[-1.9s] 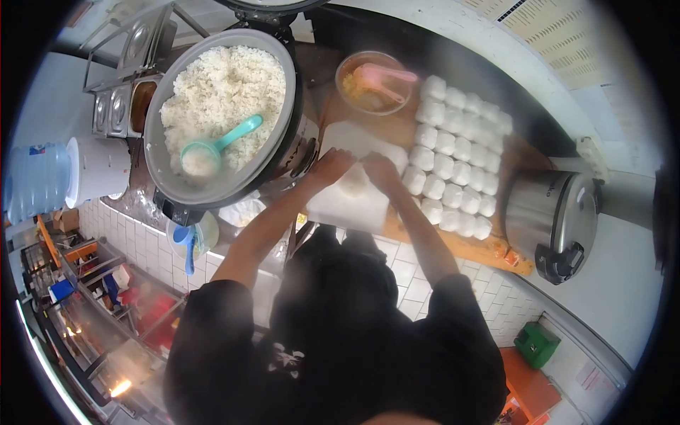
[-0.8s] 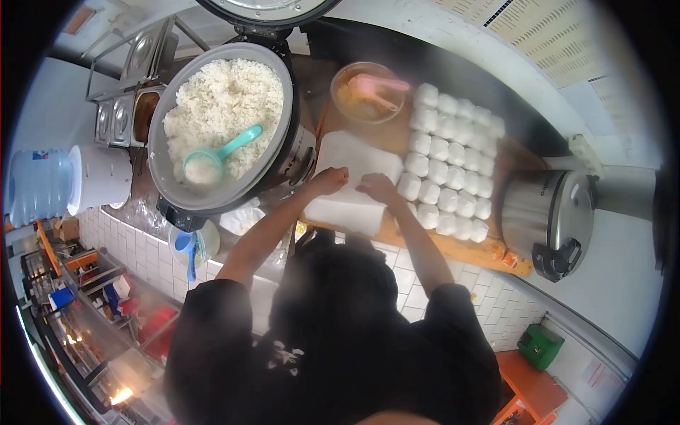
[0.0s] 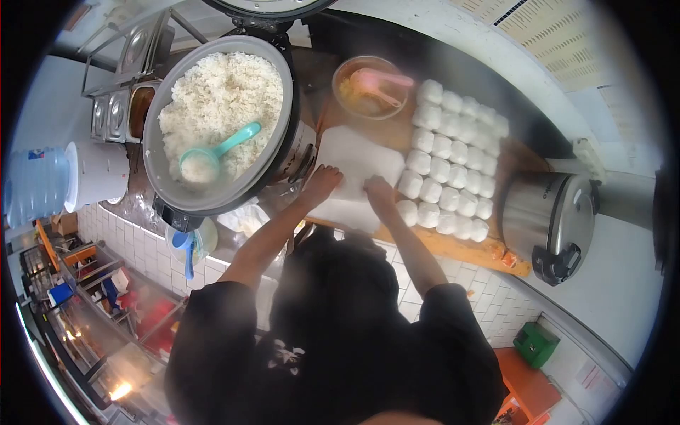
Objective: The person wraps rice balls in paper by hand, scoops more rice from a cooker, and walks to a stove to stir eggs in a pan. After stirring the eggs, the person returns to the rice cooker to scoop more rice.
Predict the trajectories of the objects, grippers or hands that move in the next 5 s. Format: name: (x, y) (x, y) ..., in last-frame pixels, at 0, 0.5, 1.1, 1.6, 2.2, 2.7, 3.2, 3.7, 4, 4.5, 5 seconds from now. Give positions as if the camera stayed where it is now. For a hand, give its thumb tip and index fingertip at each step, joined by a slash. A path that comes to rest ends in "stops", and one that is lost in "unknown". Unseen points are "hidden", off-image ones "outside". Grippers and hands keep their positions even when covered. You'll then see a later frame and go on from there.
rice ball wrapped in white paper: (351, 187) (352, 188) (358, 204) (381, 181) (473, 192) (504, 165) (503, 143) hidden hidden hidden hidden
left hand: (335, 184)/(335, 178) (334, 189)/(333, 181) (352, 202)/(354, 191) (392, 200)/(382, 178) (484, 218)/(487, 183) (508, 153)/(493, 154) (355, 237)/(354, 233) (301, 346)/(306, 344) (228, 322)/(233, 317) (181, 325)/(191, 322) (105, 281)/(118, 284)
right hand: (367, 191)/(368, 188) (373, 192)/(372, 186) (372, 218)/(371, 210) (403, 188)/(397, 188) (480, 181)/(464, 172) (504, 162)/(504, 162) (506, 137)/(507, 141) (369, 230)/(377, 219) (276, 310)/(278, 307) (159, 270)/(163, 267) (110, 237)/(113, 236)

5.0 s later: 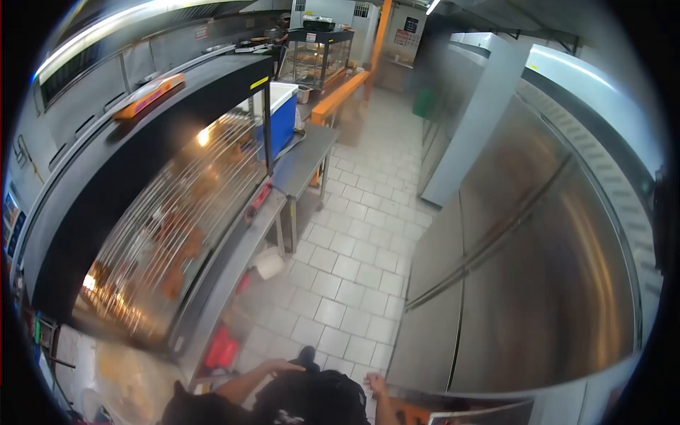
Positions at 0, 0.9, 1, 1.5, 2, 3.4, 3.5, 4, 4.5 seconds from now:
left hand: (305, 370)/(291, 371) (379, 194)/(372, 193) (386, 168)/(379, 169) (388, 139)/(384, 143) (396, 102)/(395, 101) (377, 68)/(376, 69) (379, 51)/(379, 52) (362, 36)/(362, 37) unknown
right hand: (369, 374)/(367, 374) (412, 156)/(410, 158) (412, 156)/(410, 158) (423, 162)/(423, 166) (415, 83)/(414, 85) (392, 75)/(391, 77) (386, 77)/(386, 78) (345, 57)/(345, 58) unknown

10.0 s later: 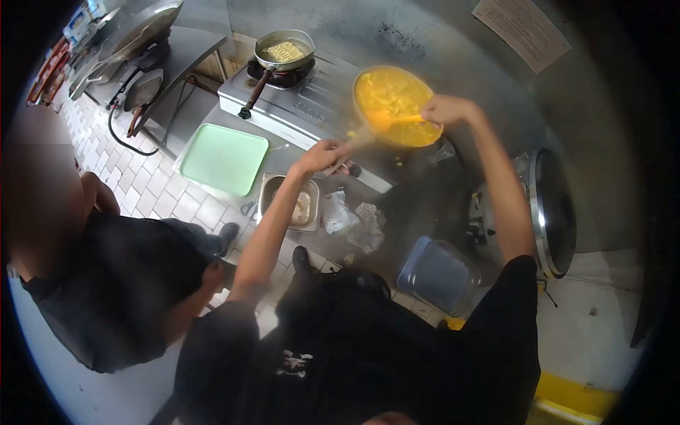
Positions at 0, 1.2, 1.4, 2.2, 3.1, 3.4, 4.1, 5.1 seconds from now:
orange-yellow plastic spatula: (402, 119) (417, 130) (413, 125) (427, 132) (419, 89) (426, 119) (439, 117) (417, 102)
right hand: (425, 116)/(428, 124) (427, 124)/(433, 127) (421, 119)/(424, 120) (446, 122)/(449, 123) (452, 87)/(454, 86) (461, 106)/(464, 106) (457, 105)/(458, 104) (449, 101)/(448, 100)

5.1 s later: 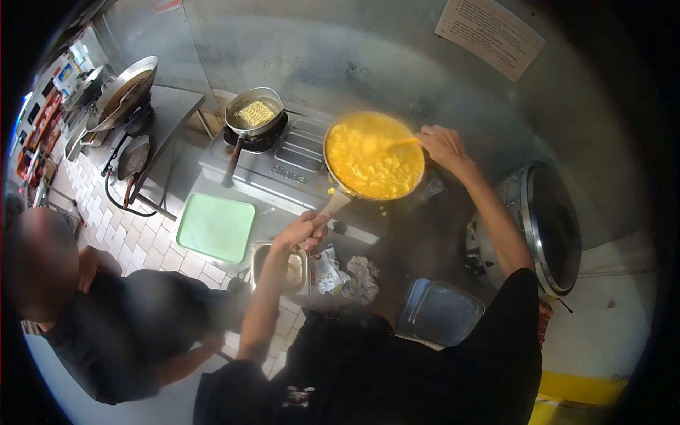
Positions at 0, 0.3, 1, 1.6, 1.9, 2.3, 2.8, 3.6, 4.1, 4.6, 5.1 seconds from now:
orange-yellow plastic spatula: (395, 142) (395, 152) (405, 142) (422, 140) (402, 126) (384, 111) (340, 113) (391, 106) (355, 116) (369, 136) (369, 123)
right hand: (423, 142)/(422, 141) (428, 153)/(423, 150) (422, 140)/(424, 140) (438, 139)/(438, 139) (415, 128)/(419, 129) (401, 112)/(397, 109) (351, 110)/(345, 111) (413, 90)/(408, 89) (367, 106)/(362, 107) (387, 115)/(379, 120) (388, 108)/(389, 109)

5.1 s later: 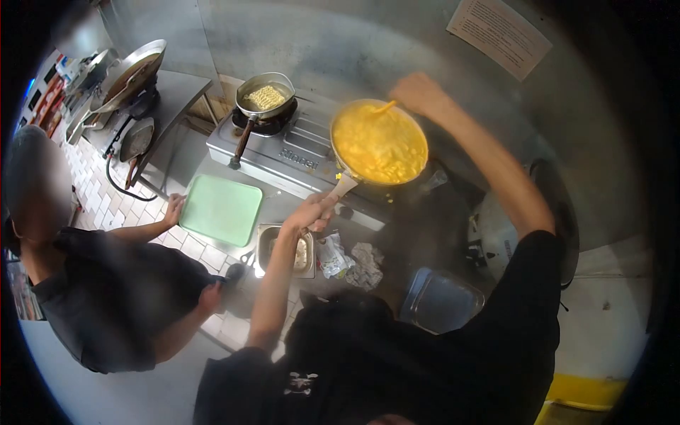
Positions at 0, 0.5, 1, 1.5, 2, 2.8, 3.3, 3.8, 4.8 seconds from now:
orange-yellow plastic spatula: (382, 109) (385, 116) (388, 122) (393, 127) (398, 132) (397, 128) (407, 159) (410, 141) (414, 144)
right hand: (401, 96)/(402, 97) (344, 134)/(345, 131) (410, 111)/(413, 111) (368, 157)/(370, 158) (424, 127)/(420, 123) (420, 128)/(422, 129) (424, 152)/(420, 148) (426, 140)/(428, 141) (439, 133)/(437, 129)

